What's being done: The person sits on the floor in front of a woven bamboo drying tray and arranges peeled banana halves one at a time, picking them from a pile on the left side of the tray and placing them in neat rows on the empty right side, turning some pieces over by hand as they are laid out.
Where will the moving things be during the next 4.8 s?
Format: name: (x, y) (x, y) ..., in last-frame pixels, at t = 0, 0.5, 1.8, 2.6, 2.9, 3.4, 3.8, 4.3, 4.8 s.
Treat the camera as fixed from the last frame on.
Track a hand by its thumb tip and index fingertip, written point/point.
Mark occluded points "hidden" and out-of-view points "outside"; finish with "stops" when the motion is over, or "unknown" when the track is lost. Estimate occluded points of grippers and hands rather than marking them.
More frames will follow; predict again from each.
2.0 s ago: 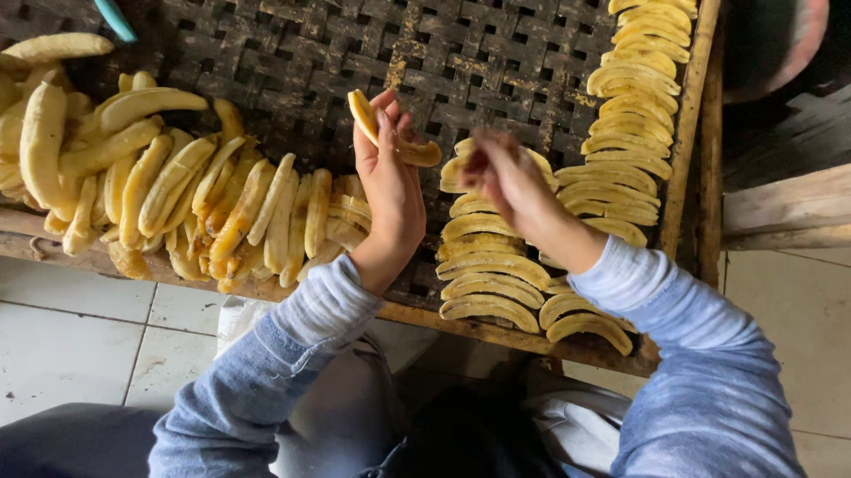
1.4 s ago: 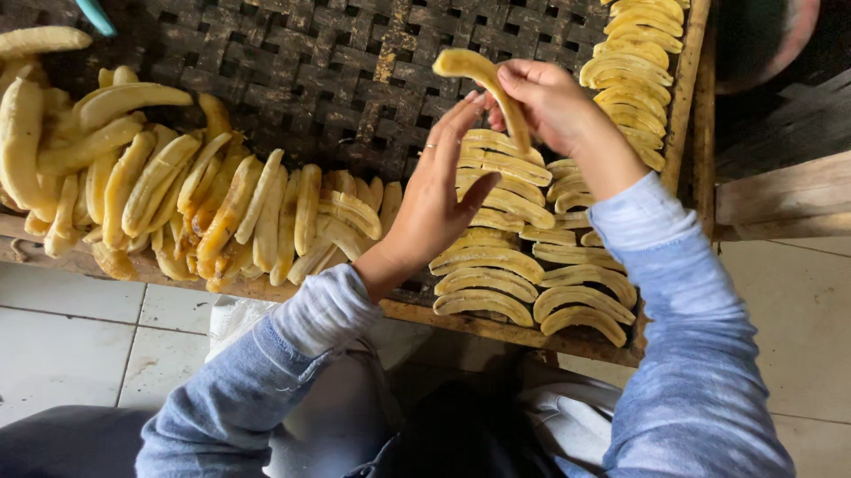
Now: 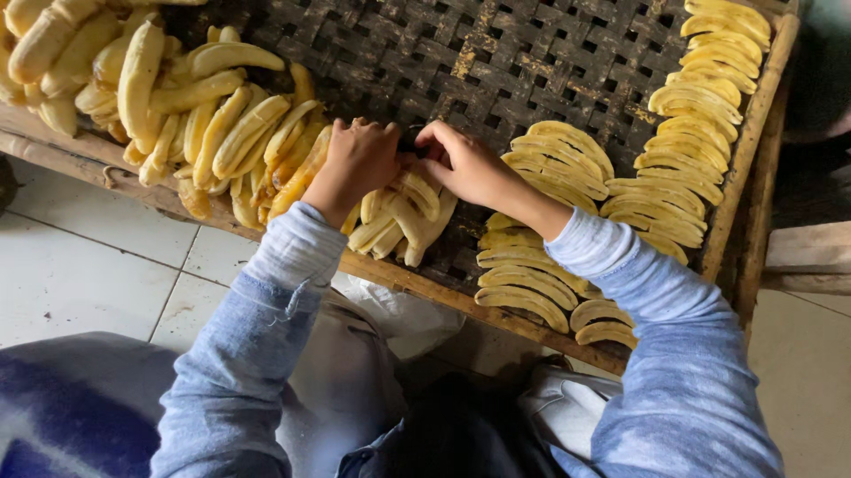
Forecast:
peeled banana half: hidden (405, 162) (585, 104) (600, 141) stops
peeled banana half: hidden (405, 166) (482, 121) (465, 150) (473, 148) (513, 118) (599, 100) (603, 117) (606, 119)
left hand: (400, 159)/(387, 141) (418, 166)/(404, 125) (463, 102)/(435, 86) (481, 123)/(459, 104) (469, 116)/(475, 112) (506, 112)/(496, 92) (559, 165)/(560, 103) (505, 106)/(487, 54) (449, 81)/(425, 40)
right hand: (423, 163)/(421, 144) (433, 147)/(427, 120) (580, 71)/(564, 73) (593, 124)/(588, 119) (595, 110)/(590, 103) (548, 130)/(517, 138) (589, 87)/(575, 87) (595, 103)/(594, 97) (605, 109)/(612, 100)

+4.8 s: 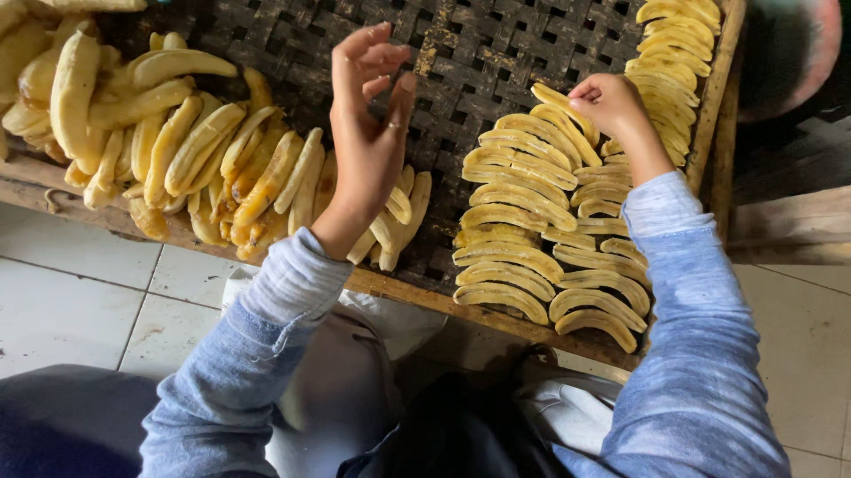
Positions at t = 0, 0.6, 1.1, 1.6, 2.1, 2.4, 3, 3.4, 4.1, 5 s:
peeled banana half: hidden (302, 173) (302, 173) (316, 156) (498, 50) (552, 85) (611, 96) (593, 90) (581, 95) (581, 95)
peeled banana half: hidden (271, 192) (271, 192) (290, 168) (458, 55) (502, 74) (494, 80) (494, 74) (497, 70) (527, 49)
peeled banana half: hidden (274, 195) (274, 195) (291, 172) (458, 60) (499, 77) (490, 84) (489, 78) (492, 73) (522, 51)
left hand: (408, 80)/(380, 38) (292, 109)/(279, 77) (279, 137)/(261, 117) (296, 120)/(286, 94) (429, 78)/(470, 107) (480, 20)/(494, 31) (484, 31)/(486, 42) (482, 24)/(488, 29) (451, 8)/(486, 25) (477, 30)/(526, 33)
right hand: (568, 98)/(574, 89) (358, 149)/(355, 130) (339, 196)/(281, 154) (333, 158)/(310, 137) (477, 71)/(507, 44) (531, 73)/(543, 65) (608, 39)/(585, 60) (561, 51)/(554, 62) (576, 28)/(572, 19) (523, 55)/(532, 19)

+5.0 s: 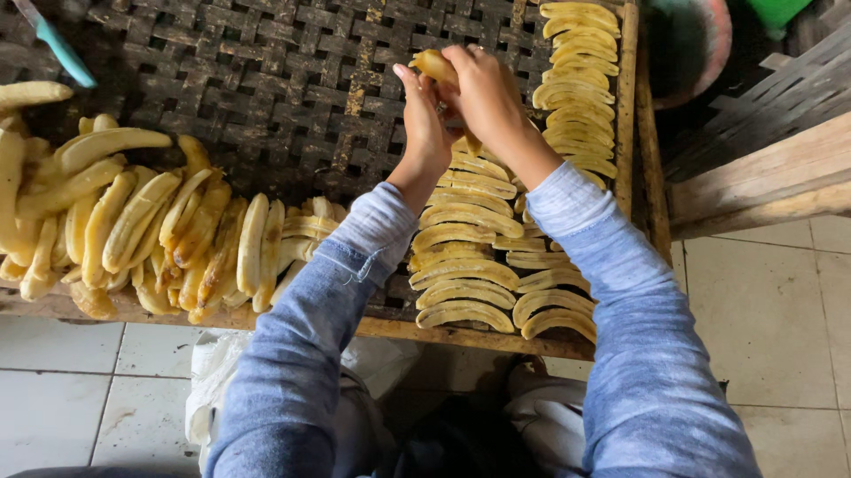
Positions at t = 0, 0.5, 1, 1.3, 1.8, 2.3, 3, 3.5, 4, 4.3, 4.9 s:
peeled banana half: (445, 80) (463, 108) (470, 55) (500, 92) stops
peeled banana half: (441, 82) (453, 106) (412, 109) (415, 108) (434, 104) (469, 67) (493, 79) stops
left hand: (400, 69)/(448, 65) (443, 64)/(463, 76) (382, 67)/(413, 77) (395, 60)/(418, 71) (428, 59)/(441, 58) (440, 62)/(446, 61) (447, 67)/(451, 67) (333, 111)/(324, 98) (287, 223)/(253, 193) (254, 215)/(222, 199) (268, 278)/(233, 248)
right hand: (446, 85)/(446, 53) (454, 74)/(458, 34) (495, 23)/(501, 13) (519, 91)/(523, 73) (479, 86)/(475, 90) (489, 58)/(490, 43) (503, 68)/(504, 59) (445, 110)/(440, 95) (336, 211)/(330, 186) (302, 205)/(296, 176) (297, 213)/(311, 179)

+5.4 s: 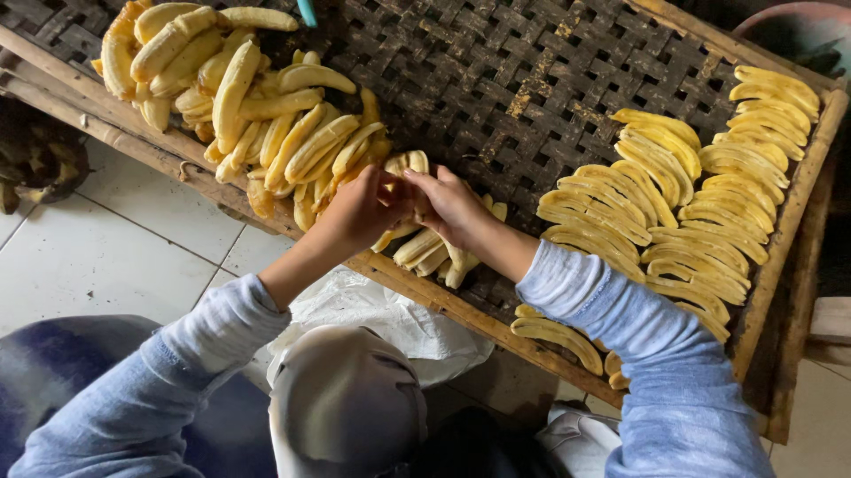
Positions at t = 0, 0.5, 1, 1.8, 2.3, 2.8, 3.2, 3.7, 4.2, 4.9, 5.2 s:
peeled banana half: (406, 179) (438, 174) (582, 119) (708, 91) (715, 105) stops
peeled banana half: (403, 167) (431, 156) (559, 93) (602, 84) (598, 90) (609, 104) (663, 72) (681, 92) (682, 102) (693, 99) (693, 99)
peeled banana half: (406, 183) (439, 187) (531, 127) (557, 109) (559, 114) (567, 119) (549, 116) (554, 116) (547, 118) (577, 114) (584, 119)
peeled banana half: (404, 193) (428, 204) (535, 134) (559, 114) (560, 119) (569, 124) (550, 116) (556, 115) (550, 119) (582, 111) (592, 107)
browned peeled banana piece: (403, 193) (444, 185) (536, 116) (576, 99) (574, 108) (581, 112) (560, 110) (568, 110) (560, 114) (585, 109) (584, 118)
left hand: (414, 204)/(400, 186) (398, 183)/(407, 191) (543, 109)/(544, 104) (583, 78)/(575, 75) (568, 77)/(570, 74) (581, 85)/(580, 81) (562, 76)/(555, 79) (568, 77)/(558, 78) (563, 80)/(554, 77) (554, 76)/(588, 92) (582, 86)/(588, 87)
right hand: (411, 170)/(410, 176) (436, 171)/(429, 173) (558, 126)/(559, 135) (654, 85)/(650, 81) (658, 73)/(662, 64) (591, 105)/(592, 97) (647, 72)/(656, 48) (701, 83)/(711, 77) (699, 105)/(712, 87) (579, 104)/(577, 117) (585, 110)/(589, 121)

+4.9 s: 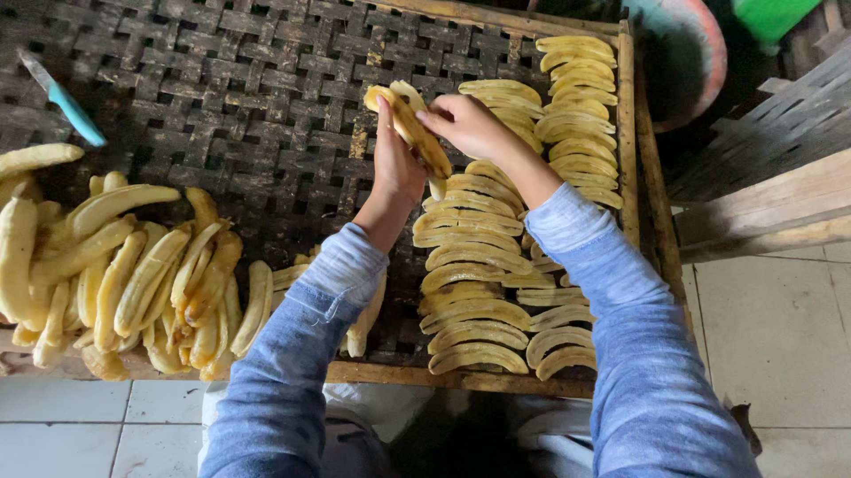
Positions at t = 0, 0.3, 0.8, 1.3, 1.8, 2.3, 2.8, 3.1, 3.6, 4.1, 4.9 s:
peeled banana half: (418, 126) (426, 129) (419, 131) (417, 127) (448, 110) (505, 63) (531, 77) (522, 73) (499, 75) (498, 77) (513, 78)
peeled banana half: (420, 122) (429, 115) (420, 114) (414, 109) (431, 148) (430, 156) (436, 163) (433, 159) (430, 159) (430, 161) (430, 140)
browned peeled banana piece: (411, 129) (413, 138) (403, 132) (399, 129) (415, 145) (416, 155) (419, 160) (416, 156) (414, 156) (412, 159) (415, 141)
left hand: (380, 101)/(420, 103) (407, 102)/(416, 99) (409, 106)/(404, 98) (399, 99)/(396, 94) (422, 114)/(424, 115) (426, 118)/(424, 126) (429, 127)/(428, 134) (427, 124)/(425, 130) (423, 125)/(420, 129) (420, 125)/(419, 130) (402, 103)/(412, 111)
right hand: (414, 118)/(420, 128) (424, 119)/(434, 127) (437, 152)/(428, 142) (432, 136)/(436, 134) (433, 121)/(436, 126) (486, 66)/(492, 44) (520, 59)/(517, 47) (526, 58)/(527, 51) (499, 65)/(498, 59) (508, 64)/(503, 59) (442, 139)/(445, 108)

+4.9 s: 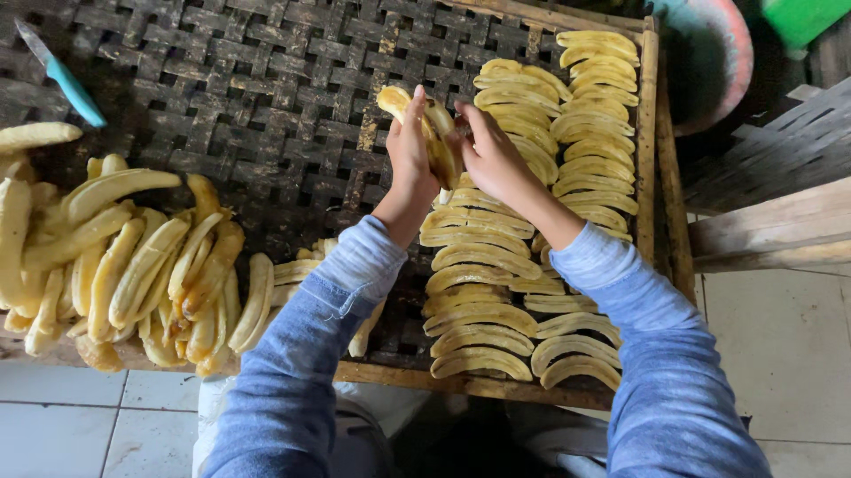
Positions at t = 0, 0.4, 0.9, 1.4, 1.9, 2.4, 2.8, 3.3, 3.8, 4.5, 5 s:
peeled banana half: (441, 133) (436, 120) (444, 201) (475, 218) (457, 237) (519, 67) (521, 65) (521, 60) (522, 53) stops
browned peeled banana piece: (425, 133) (412, 116) (427, 130) (415, 134) (407, 132) (406, 132) (389, 129) (408, 124) (393, 75) (422, 106) (440, 117)
left hand: (414, 93)/(424, 102) (409, 79)/(413, 83) (432, 100)/(439, 105) (431, 108)/(434, 104) (420, 105)/(423, 100) (422, 107)/(420, 101) (403, 100)/(411, 101) (356, 108)/(401, 92) (379, 84)/(386, 65) (408, 117)/(425, 99) (426, 124)/(439, 116)
right hand: (454, 132)/(459, 100) (459, 144)/(461, 111) (448, 156)/(442, 138) (499, 213)/(495, 198) (463, 253)/(458, 227) (513, 61)/(513, 64) (512, 52)/(509, 51) (480, 64)/(476, 54) (431, 115)/(415, 58) (431, 104)/(439, 100) (442, 116)/(445, 100)

